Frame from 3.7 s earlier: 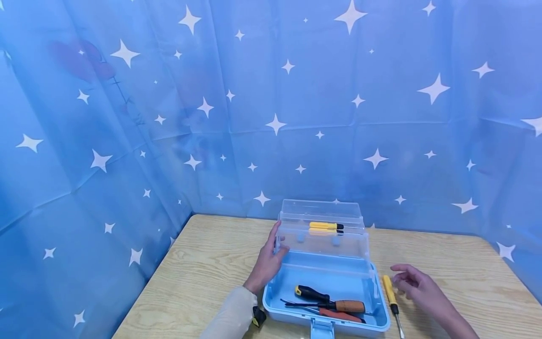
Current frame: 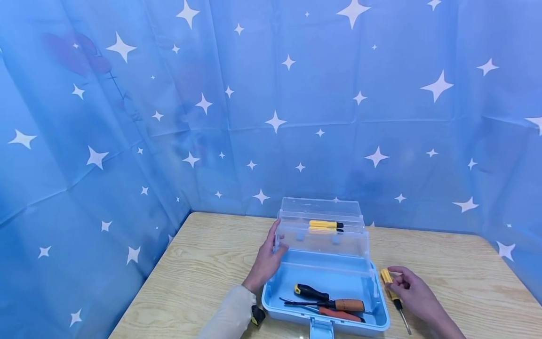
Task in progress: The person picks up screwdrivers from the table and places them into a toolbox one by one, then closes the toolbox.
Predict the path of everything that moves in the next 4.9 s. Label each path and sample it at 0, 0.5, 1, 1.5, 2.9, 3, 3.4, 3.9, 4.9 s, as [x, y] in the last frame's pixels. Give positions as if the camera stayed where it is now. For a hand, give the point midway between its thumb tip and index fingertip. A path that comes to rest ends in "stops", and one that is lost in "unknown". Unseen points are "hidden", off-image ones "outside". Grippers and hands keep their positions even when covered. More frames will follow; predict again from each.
yellow-handled screwdriver: [395, 297] [395, 293] [397, 290] [399, 289] [403, 268] [403, 267] [399, 256] [394, 247] [383, 232]
right hand: [397, 277] [399, 274] [400, 271] [402, 269] [402, 251] [401, 249] [398, 242] [393, 234] [383, 221]

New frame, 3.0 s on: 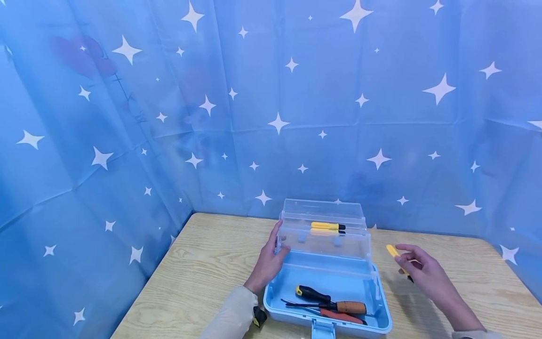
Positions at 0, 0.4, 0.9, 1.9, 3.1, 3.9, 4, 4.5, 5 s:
yellow-handled screwdriver: [405, 269] [401, 258] [396, 249] [385, 234] [356, 220] [340, 219] [338, 219] [333, 218] [331, 220]
right hand: [404, 251] [400, 244] [395, 236] [385, 223] [357, 212] [340, 213] [338, 213] [332, 216] [329, 218]

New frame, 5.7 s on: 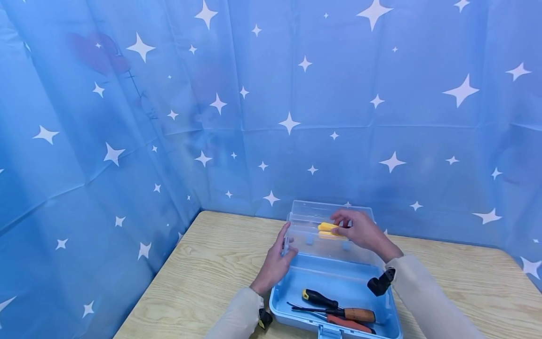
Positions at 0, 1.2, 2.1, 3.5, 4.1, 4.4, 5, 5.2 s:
left hand: [299, 235] [299, 235] [299, 234] [284, 219] [284, 215] [285, 215] [289, 214] [289, 212]
right hand: [337, 226] [349, 226] [389, 227] [389, 235] stops

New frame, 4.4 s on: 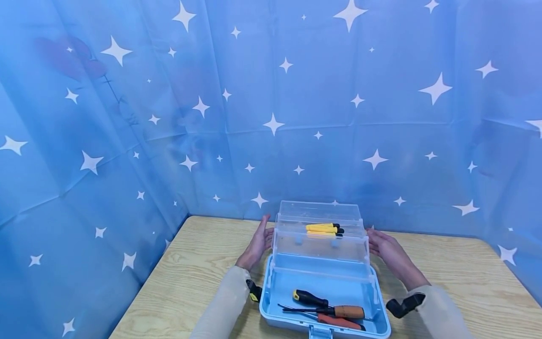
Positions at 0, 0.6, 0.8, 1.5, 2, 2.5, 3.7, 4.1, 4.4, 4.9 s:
blue toolbox with clear lid: [323, 271] [323, 270] [324, 269] [323, 265] [323, 261] [324, 259] [325, 262] [325, 266] [325, 268] [325, 274]
left hand: [273, 216] [277, 215] [276, 213] [274, 208] [273, 205] [270, 205] [265, 213] [264, 216] [264, 219] [264, 225]
right hand: [376, 231] [375, 230] [376, 229] [378, 222] [384, 217] [384, 216] [395, 224] [397, 231] [397, 233] [399, 239]

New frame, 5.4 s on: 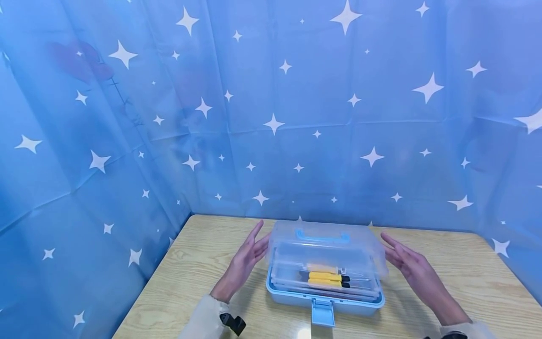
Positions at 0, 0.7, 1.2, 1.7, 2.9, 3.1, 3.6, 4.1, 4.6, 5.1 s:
left hand: [263, 229] [265, 243] [267, 250] [271, 251] [310, 240] [316, 241] [321, 246] unknown
right hand: [397, 244] [397, 258] [396, 262] [397, 259] [354, 250] [346, 253] [334, 264] [326, 275] [323, 292] [323, 299]

